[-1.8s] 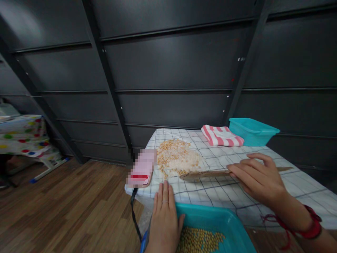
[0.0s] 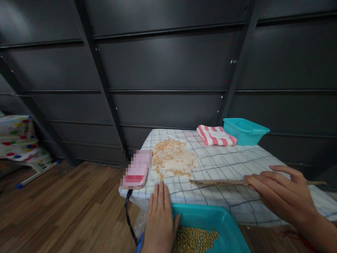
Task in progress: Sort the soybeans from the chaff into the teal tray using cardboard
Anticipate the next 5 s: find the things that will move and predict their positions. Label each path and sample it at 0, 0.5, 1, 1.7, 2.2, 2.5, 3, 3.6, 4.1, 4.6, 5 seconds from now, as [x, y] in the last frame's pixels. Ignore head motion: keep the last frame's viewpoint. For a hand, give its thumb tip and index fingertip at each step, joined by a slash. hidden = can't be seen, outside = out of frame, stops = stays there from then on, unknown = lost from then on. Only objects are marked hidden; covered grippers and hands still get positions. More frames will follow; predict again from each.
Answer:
brown cardboard sheet: [250, 183] [254, 185] [251, 181] [244, 178] [243, 176] [242, 176] [241, 178] [243, 179] [245, 180] stops
right hand: [253, 182]/[246, 182] [263, 190]/[251, 190] [254, 184]/[245, 182] [242, 176]/[237, 175] [239, 175]/[237, 174] [238, 175]/[235, 174] [240, 176]/[235, 175] [246, 177]/[239, 179] [247, 177]/[240, 179] [252, 180]/[245, 181] [250, 177]/[244, 179]

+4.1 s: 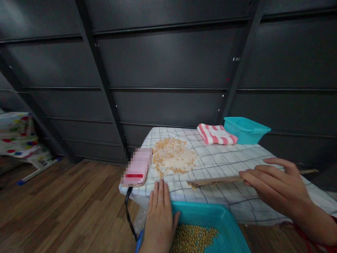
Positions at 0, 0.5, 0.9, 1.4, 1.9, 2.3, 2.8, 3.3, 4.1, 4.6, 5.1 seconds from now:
brown cardboard sheet: [246, 179] [248, 180] [248, 180] [248, 188] [252, 191] [240, 181] [222, 174] [223, 176] [217, 174] [216, 169] [210, 167]
left hand: [170, 206]/[167, 182] [169, 206]/[167, 182] [170, 206]/[167, 182] [169, 206]/[166, 184] [169, 207]/[167, 183] [169, 207]/[169, 185] [169, 206]/[171, 182] [169, 206]/[167, 181] [169, 205]/[163, 183] [167, 204]/[160, 183] [165, 205]/[158, 185]
right hand: [247, 176]/[241, 178] [253, 179]/[246, 179] [250, 176]/[245, 178] [258, 186]/[246, 188] [263, 193]/[249, 192] [241, 179]/[234, 179] [220, 171]/[216, 172] [224, 171]/[220, 174] [218, 171]/[213, 173] [212, 167]/[209, 168] [206, 165]/[203, 165]

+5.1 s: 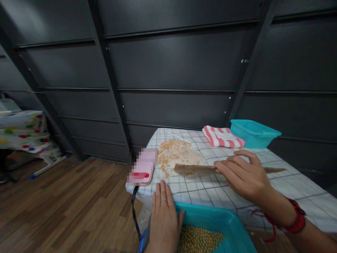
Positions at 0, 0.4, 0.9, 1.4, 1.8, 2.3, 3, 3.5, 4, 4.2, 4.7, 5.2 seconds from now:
brown cardboard sheet: [223, 169] [226, 182] [226, 182] [227, 176] [227, 175] [235, 184] [238, 175] [228, 181] [223, 185] [220, 179] [246, 170] [230, 175]
left hand: [174, 206]/[167, 186] [173, 207]/[167, 186] [173, 206]/[166, 186] [173, 206]/[166, 186] [173, 207]/[168, 185] [175, 209]/[178, 186] [177, 210]/[181, 186] [175, 208]/[187, 192] [177, 209]/[184, 198] [176, 209]/[185, 194] [175, 209]/[186, 192] [178, 208]/[179, 186]
right hand: [220, 168]/[216, 168] [227, 180]/[220, 179] [230, 180]/[222, 180] [226, 173]/[221, 173] [222, 169]/[218, 169] [240, 187]/[230, 184] [255, 180]/[241, 180] [244, 188]/[232, 188] [244, 197]/[229, 193] [232, 191]/[220, 187] [258, 173]/[245, 174] [238, 174]/[227, 175]

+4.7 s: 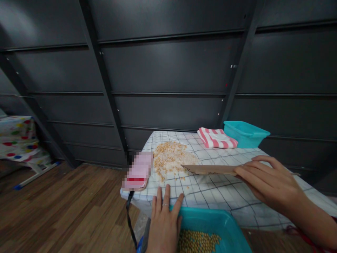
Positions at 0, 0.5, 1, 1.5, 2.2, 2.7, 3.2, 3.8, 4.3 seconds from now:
brown cardboard sheet: [234, 170] [219, 176] [218, 175] [242, 183] [224, 172] [220, 178] [226, 184] [224, 187] [240, 186]
left hand: [170, 213]/[181, 195] [172, 212]/[174, 189] [171, 212]/[173, 190] [172, 211]/[174, 190] [172, 212]/[174, 190] [171, 212]/[170, 189] stops
right hand: [245, 173]/[233, 173] [227, 174]/[217, 176] [227, 172]/[219, 173] [262, 183]/[247, 187] [234, 173]/[225, 174] [228, 176]/[219, 179] [236, 180]/[226, 186] [234, 184]/[228, 192] [261, 182]/[248, 187]

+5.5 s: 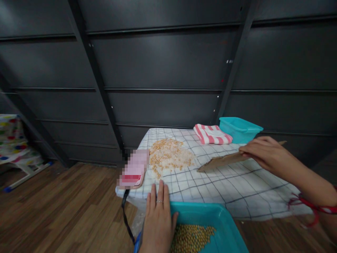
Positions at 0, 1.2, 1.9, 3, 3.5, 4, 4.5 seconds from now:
brown cardboard sheet: [237, 157] [205, 171] [202, 164] [201, 170] [201, 171] [205, 175] [212, 167]
left hand: [168, 208]/[167, 186] [165, 206]/[159, 184] [166, 207]/[158, 183] [167, 204]/[157, 181] [166, 205]/[158, 181] [165, 205]/[159, 182] [165, 208]/[168, 184]
right hand: [248, 152]/[239, 153] [213, 163]/[207, 164] [207, 159]/[201, 160] [211, 166]/[204, 169] [220, 169]/[209, 172] [227, 171]/[215, 175] [224, 165]/[214, 167]

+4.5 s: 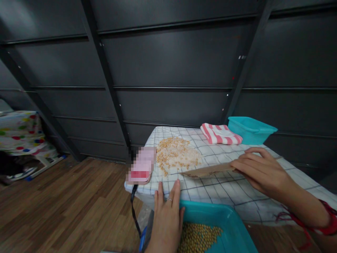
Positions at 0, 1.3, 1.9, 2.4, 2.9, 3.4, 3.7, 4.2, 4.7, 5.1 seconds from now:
brown cardboard sheet: [226, 167] [220, 179] [224, 172] [219, 181] [228, 178] [226, 169] [218, 167] [207, 152] [208, 157] [211, 163]
left hand: [176, 206]/[178, 182] [174, 207]/[171, 181] [173, 206]/[173, 183] [171, 205]/[173, 182] [173, 205]/[173, 183] [174, 207]/[182, 191] stops
right hand: [240, 166]/[229, 168] [247, 184]/[232, 185] [251, 180]/[236, 182] [245, 191]/[230, 189] [255, 185]/[239, 186] [243, 167]/[230, 169] [230, 162]/[219, 164] [213, 148]/[208, 149] [216, 154]/[208, 155] [219, 160]/[211, 160]

